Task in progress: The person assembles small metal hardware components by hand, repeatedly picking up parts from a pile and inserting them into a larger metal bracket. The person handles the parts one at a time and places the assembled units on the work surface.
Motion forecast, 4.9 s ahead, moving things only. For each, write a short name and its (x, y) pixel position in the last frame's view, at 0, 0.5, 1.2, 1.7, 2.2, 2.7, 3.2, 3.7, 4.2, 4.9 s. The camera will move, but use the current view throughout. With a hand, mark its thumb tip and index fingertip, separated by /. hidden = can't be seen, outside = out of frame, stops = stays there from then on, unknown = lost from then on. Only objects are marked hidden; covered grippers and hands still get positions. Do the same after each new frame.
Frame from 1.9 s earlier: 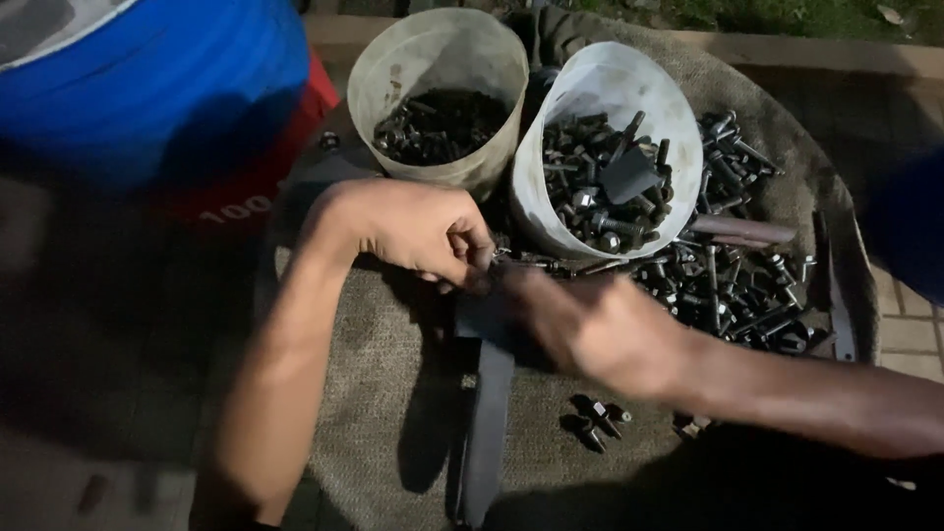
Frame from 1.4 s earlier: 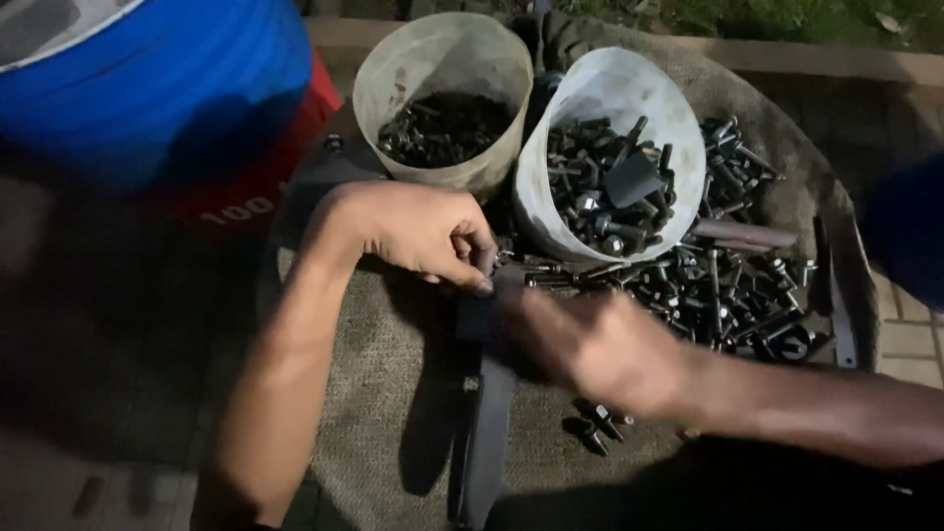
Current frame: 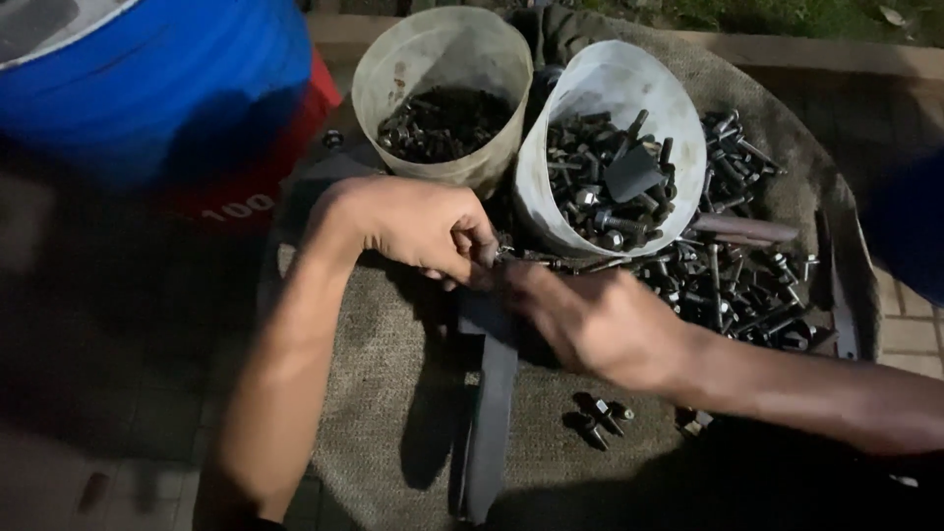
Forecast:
small metal bolt: (503, 285) (505, 299) (504, 326) (505, 319) (507, 317) (546, 345) (561, 334) (518, 309) (513, 307) (512, 296)
left hand: (482, 281)/(482, 288) (480, 280)/(475, 294) (485, 287)/(478, 298) (485, 278)/(484, 294) (482, 283)/(479, 294) (490, 287)/(470, 287) (493, 291)/(467, 292) (497, 298)/(470, 294) (487, 291)/(461, 294) (489, 291)/(467, 294)
right hand: (541, 324)/(509, 291) (557, 323)/(516, 303) (539, 308)/(517, 275) (538, 335)/(513, 305) (535, 331)/(509, 306) (565, 353)/(546, 362) (570, 326)/(569, 348) (537, 324)/(522, 311) (527, 327)/(504, 300) (535, 314)/(510, 297)

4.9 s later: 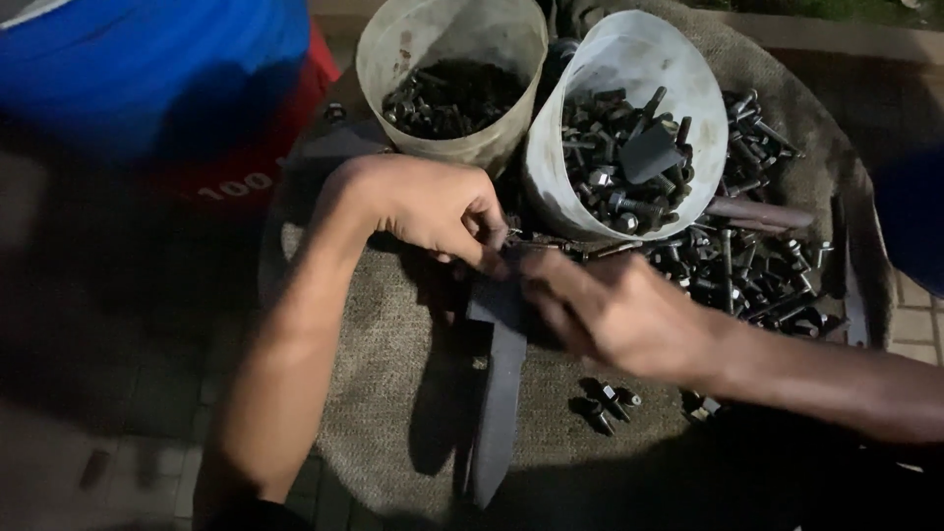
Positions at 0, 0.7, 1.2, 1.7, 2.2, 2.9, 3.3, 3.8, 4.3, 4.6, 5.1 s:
small metal bolt: (524, 279) (522, 302) (522, 314) (528, 296) (521, 315) (540, 290) (525, 298) (538, 280) (522, 315) (531, 300) (517, 324)
left hand: (499, 273)/(477, 276) (500, 265)/(491, 277) (499, 260)/(492, 277) (492, 267)/(492, 273) (498, 272)/(492, 281) (509, 273)/(500, 280) (494, 267)/(490, 279) (504, 278)/(506, 280) (500, 275)/(492, 280) stops
right hand: (547, 297)/(521, 280) (542, 294)/(528, 277) (529, 322)/(516, 302) (539, 322)/(528, 304) (534, 350)/(530, 321) (554, 310)/(540, 291) (546, 333)/(529, 314) (541, 297)/(529, 270) (541, 333)/(527, 320) (547, 332)/(533, 305) (535, 336)/(518, 316)

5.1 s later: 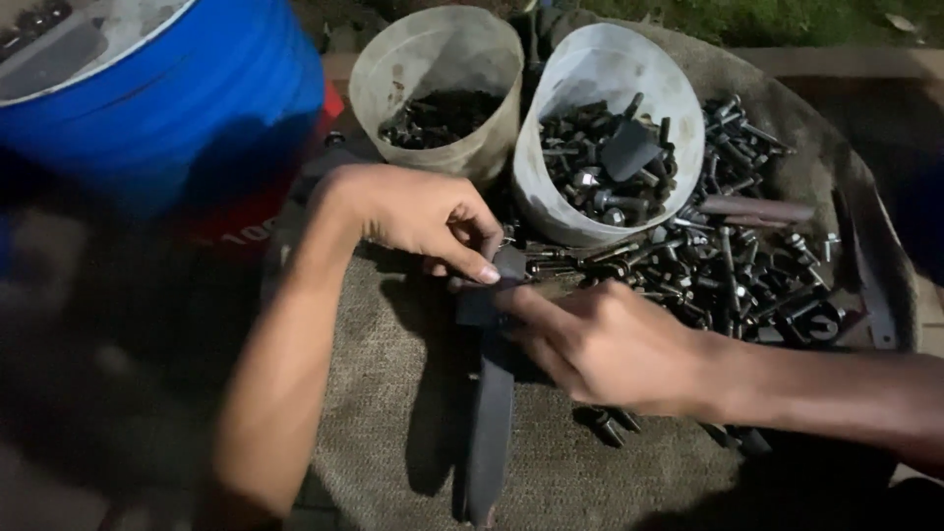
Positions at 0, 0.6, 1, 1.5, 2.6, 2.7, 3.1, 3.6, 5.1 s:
small metal bolt: (504, 317) (505, 314) (512, 282) (513, 282) (504, 305) (513, 274) (501, 316) (513, 291) (512, 292)
right hand: (523, 328)/(505, 310) (531, 339)/(518, 327) (523, 298)/(507, 279) (540, 306)/(517, 288) (525, 334)/(511, 313) (516, 292)/(508, 270) (518, 321)/(497, 299) (531, 318)/(513, 298) (524, 309)/(498, 286)

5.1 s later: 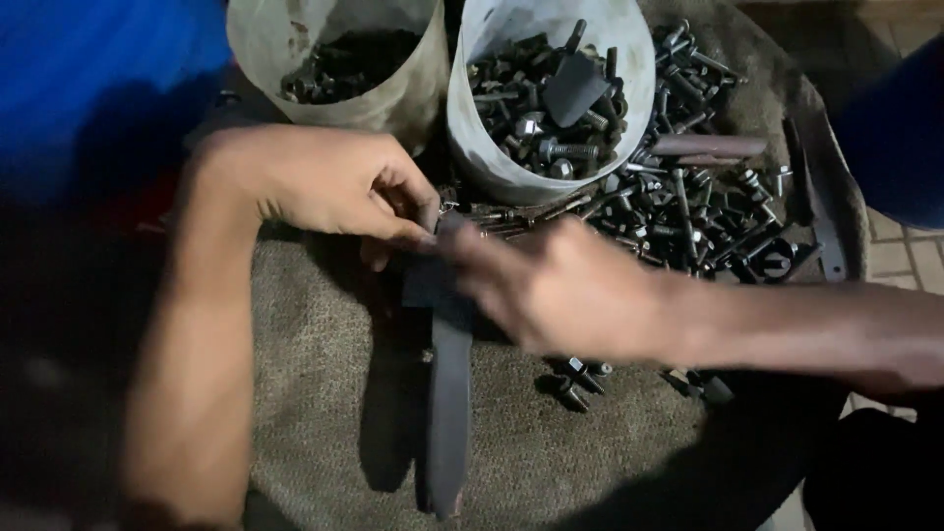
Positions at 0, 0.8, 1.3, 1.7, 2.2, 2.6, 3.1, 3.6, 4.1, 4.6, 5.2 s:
small metal bolt: (457, 265) (450, 243) (447, 270) (442, 284) (449, 260) (442, 291) (440, 295) (447, 258) (436, 301) (436, 293) (440, 294)
left hand: (427, 245)/(415, 268) (411, 243)/(429, 256) (429, 249)/(408, 263) (429, 255)/(402, 264) (419, 248)/(409, 263) (421, 252)/(412, 263) (421, 258)/(409, 264) (421, 273)/(427, 264) (419, 262)/(408, 268) (411, 294)/(402, 276) (429, 300)/(447, 214)
right hand: (473, 284)/(441, 261) (459, 259)/(447, 226) (472, 290)/(441, 260) (479, 295)/(441, 284) (471, 279)/(430, 250) (488, 292)/(433, 286) (476, 298)/(436, 279) (467, 280)/(441, 253) (479, 296)/(437, 293) (467, 300)/(428, 270) (467, 298)/(415, 274)

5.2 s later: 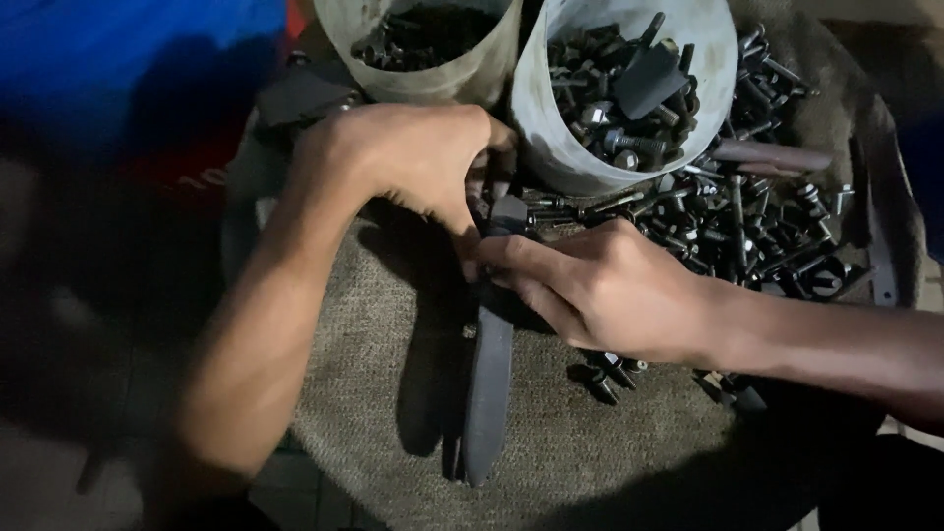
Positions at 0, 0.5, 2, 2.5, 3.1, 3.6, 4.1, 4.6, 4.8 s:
left hand: (477, 277)/(500, 196) (483, 307)/(533, 214) (472, 220)/(524, 208) (467, 313)/(527, 209) (478, 285)/(522, 223) (476, 227)/(519, 206) (474, 227)/(516, 207) (483, 244)/(521, 201) (495, 238)/(522, 206)

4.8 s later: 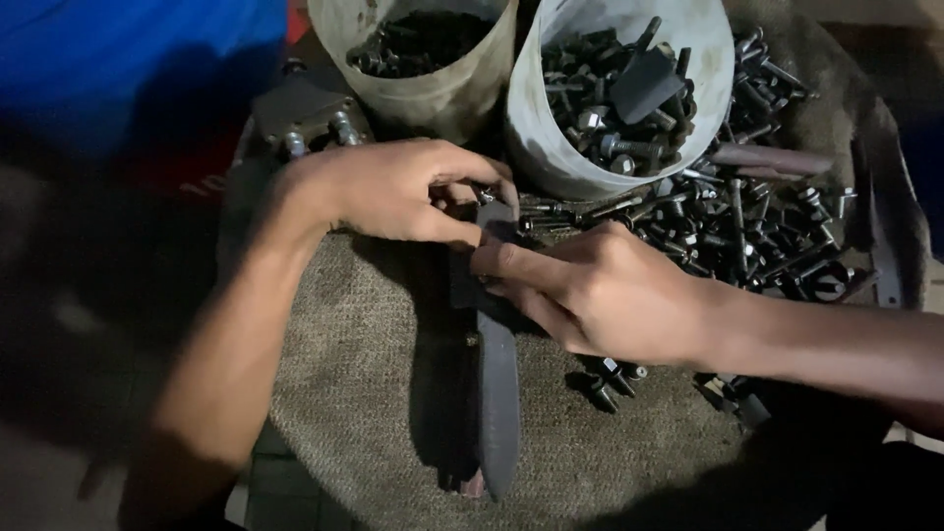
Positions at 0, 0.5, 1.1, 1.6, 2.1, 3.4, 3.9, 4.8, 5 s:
small metal bolt: (487, 280) (484, 279) (506, 249) (502, 261) (499, 260) (498, 291) (506, 257) (511, 243) (502, 276)
left hand: (490, 243)/(518, 211) (496, 247)/(520, 217) (471, 278)/(527, 210) (479, 275)/(523, 209) (478, 274)/(523, 202) (479, 305)/(529, 233) (475, 298)/(527, 221) (482, 299)/(528, 213) (484, 306)/(530, 225)
right hand: (514, 289)/(476, 256) (516, 286)/(475, 252) (523, 255)/(494, 243) (526, 271)/(496, 270) (518, 272)/(492, 264) (537, 295)/(489, 289) (536, 259)/(496, 254) (523, 255)/(507, 235) (525, 290)/(501, 260)

